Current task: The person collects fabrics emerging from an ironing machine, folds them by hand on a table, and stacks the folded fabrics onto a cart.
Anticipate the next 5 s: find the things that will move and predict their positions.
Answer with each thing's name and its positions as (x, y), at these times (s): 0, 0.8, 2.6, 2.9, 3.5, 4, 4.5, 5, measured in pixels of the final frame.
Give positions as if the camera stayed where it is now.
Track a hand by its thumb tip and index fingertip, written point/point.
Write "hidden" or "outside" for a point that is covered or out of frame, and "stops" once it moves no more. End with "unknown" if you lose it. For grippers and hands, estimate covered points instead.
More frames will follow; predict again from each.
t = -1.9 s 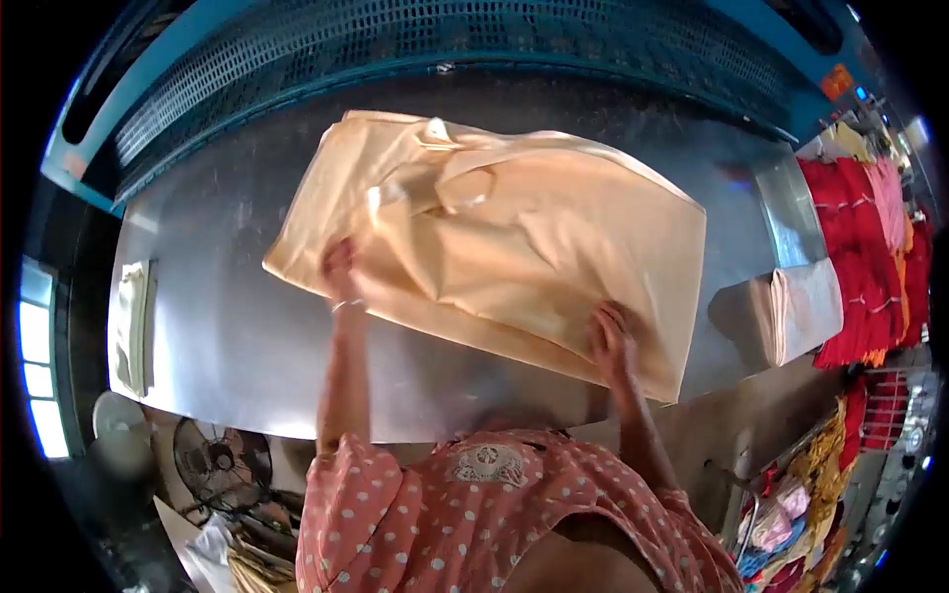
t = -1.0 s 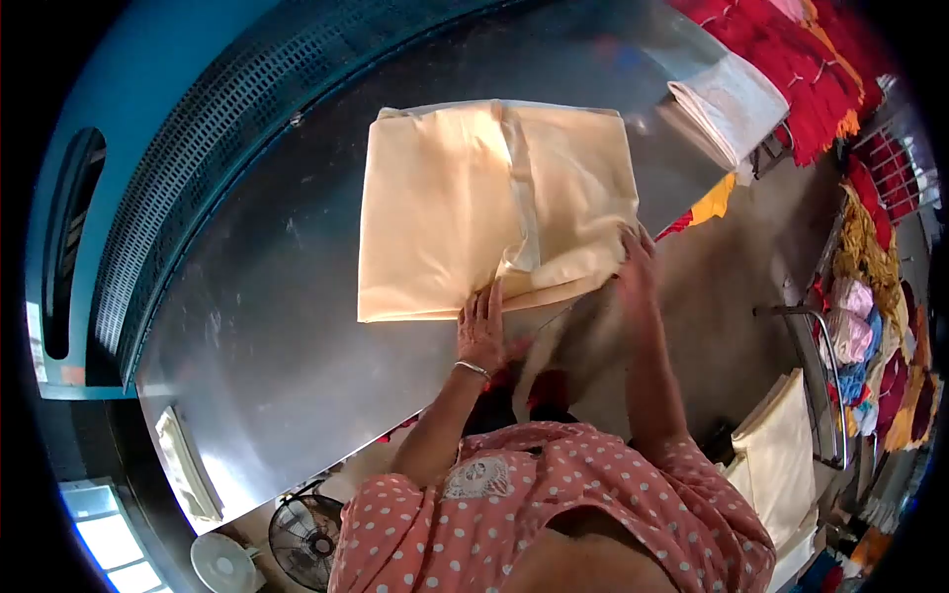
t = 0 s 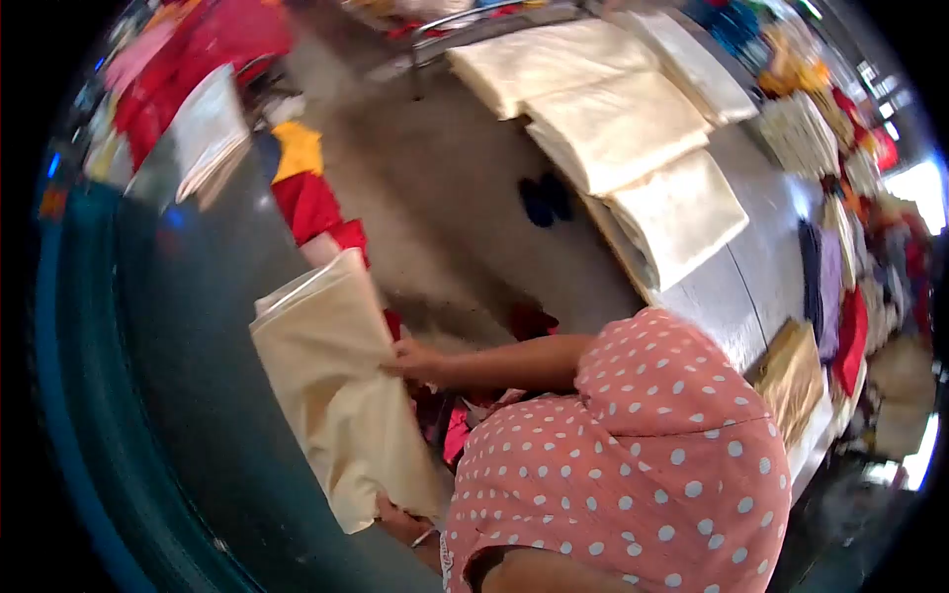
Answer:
plain peach satin cloth: (344, 388) (640, 226) hidden hidden hidden hidden hidden hidden
large peach frayed damask cloth: hidden hidden (287, 529) (289, 502) (290, 507) outside (387, 586) (327, 532)
left hand: (370, 486)/(373, 473) (656, 260)/(648, 252) (474, 587)/(466, 589) outside (323, 403)/(313, 390) outside outside (320, 502)/(304, 503)
right hand: (379, 365)/(382, 374) (721, 228)/(717, 231) (246, 407)/(252, 407) (209, 345)/(212, 346) (208, 404)/(194, 404) outside (339, 454)/(317, 458) (308, 408)/(298, 404)

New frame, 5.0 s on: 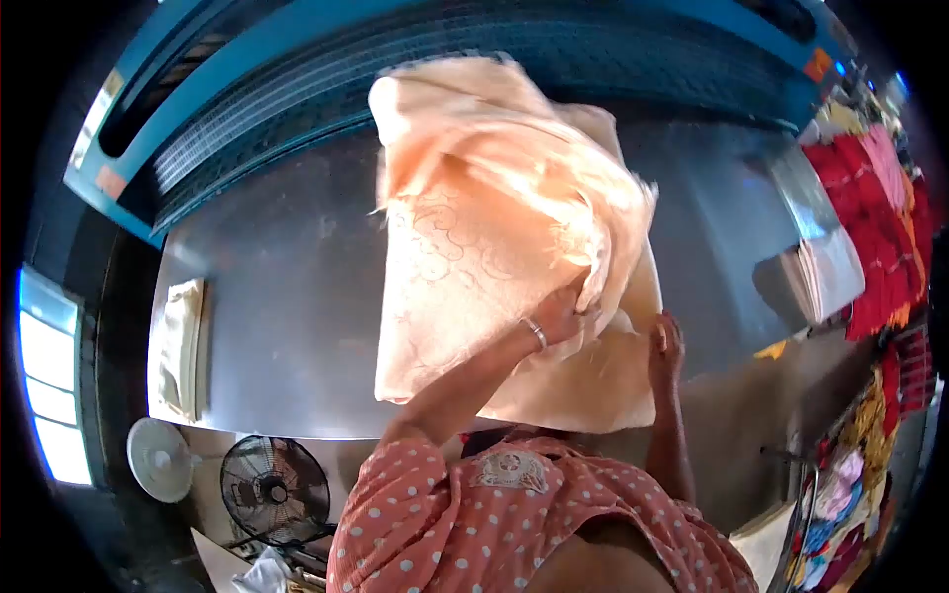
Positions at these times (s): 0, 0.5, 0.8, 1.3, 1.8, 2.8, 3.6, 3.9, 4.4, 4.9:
large peach frayed damask cloth: (512, 252) (543, 273) (543, 289) (530, 250) (565, 258) (428, 498) outside outside stops
left hand: (589, 306)/(584, 278) (391, 367)/(371, 348) (344, 385)/(345, 362) (392, 341)/(394, 297) (389, 319)/(378, 297) (406, 582)/(401, 575) outside outside (427, 451)/(417, 435) (408, 285)/(412, 277)
right hand: (653, 332)/(657, 322) (656, 396)/(642, 403) (708, 390)/(699, 385) (671, 341)/(690, 304) (736, 268)/(734, 247) (438, 405)/(434, 396) outside (401, 554)/(401, 547) (488, 389)/(480, 387) (549, 284)/(543, 290)

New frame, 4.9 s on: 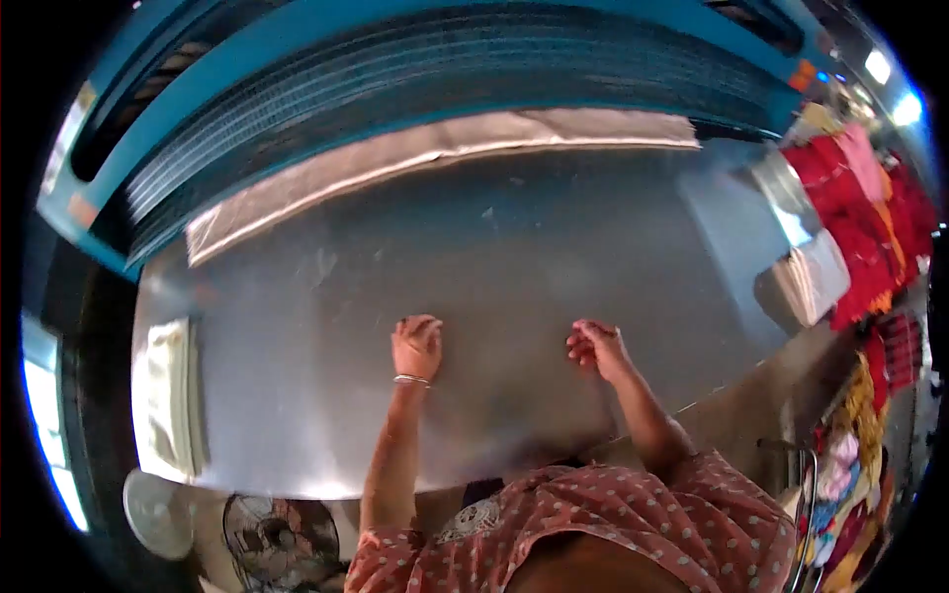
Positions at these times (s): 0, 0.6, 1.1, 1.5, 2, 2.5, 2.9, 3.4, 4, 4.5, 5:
pale pink swirl-patterned cloth: (437, 144) (443, 135) (452, 212) (466, 285) (502, 294) (440, 313) (497, 316) (622, 351) (514, 346) (649, 350) (831, 261)
left hand: (434, 331)/(438, 323) (410, 162)/(410, 157) (351, 354)/(356, 343) (319, 396)/(318, 384) (608, 382)/(605, 350) (292, 364)/(277, 364) (354, 321)/(354, 312) (615, 469)/(604, 418) (426, 464)/(421, 453) (545, 398)/(548, 378) (817, 284)/(817, 267)
right hand: (585, 322)/(576, 327) (584, 312)/(575, 318) (588, 297)/(575, 300) (675, 307)/(669, 298) (685, 324)/(691, 302) (593, 362)/(592, 351) (669, 367)/(671, 362) (694, 391)/(686, 386) (586, 340)/(577, 341) (682, 361)/(675, 356) (856, 262)/(855, 256)

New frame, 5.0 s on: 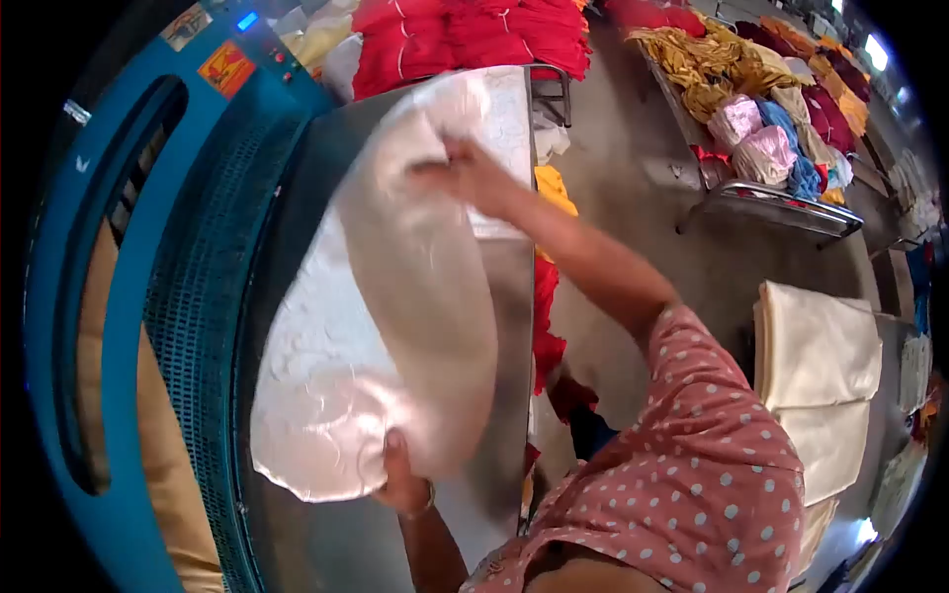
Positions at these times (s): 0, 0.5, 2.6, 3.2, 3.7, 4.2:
plain peach satin cloth: (816, 526) (816, 526) (816, 526) (816, 526) (752, 549) (611, 512)
pale pink swirl-patterned cloth: (385, 296) (470, 152) stops
left hand: (396, 436)/(367, 421) (488, 209)/(477, 214) unknown
right hand: (410, 187)/(403, 173) (511, 149)/(520, 126) (784, 564)/(789, 557) (772, 569)/(767, 563) (779, 590)/(780, 577) (695, 570)/(689, 541)

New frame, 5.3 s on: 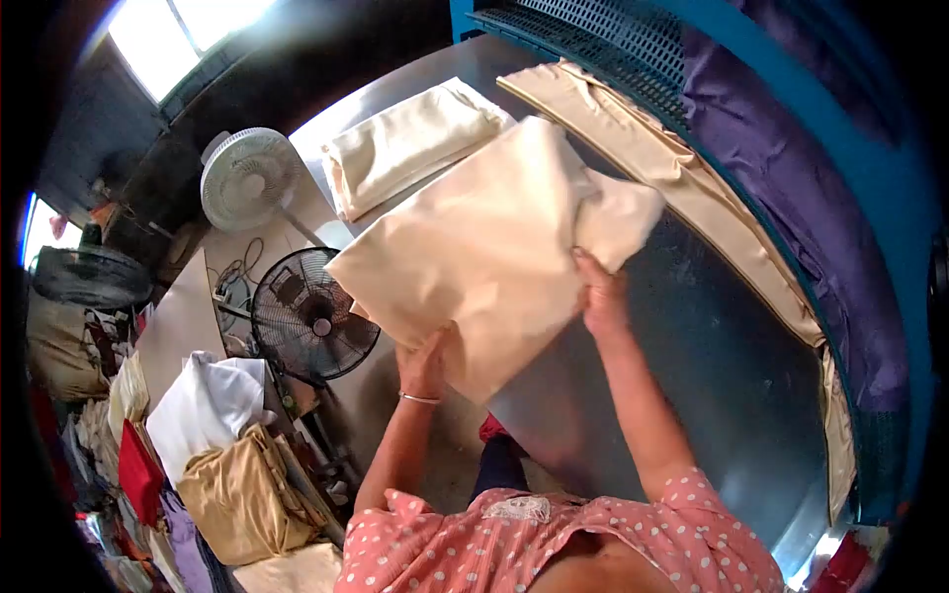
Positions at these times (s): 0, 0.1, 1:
plain peach satin cloth: (489, 252) (474, 239) (462, 167)
left hand: (441, 332)/(430, 314) (409, 287)/(374, 266) (464, 185)/(463, 160)
right hand: (579, 256)/(582, 244) (540, 251)/(546, 245) (516, 217)/(511, 215)

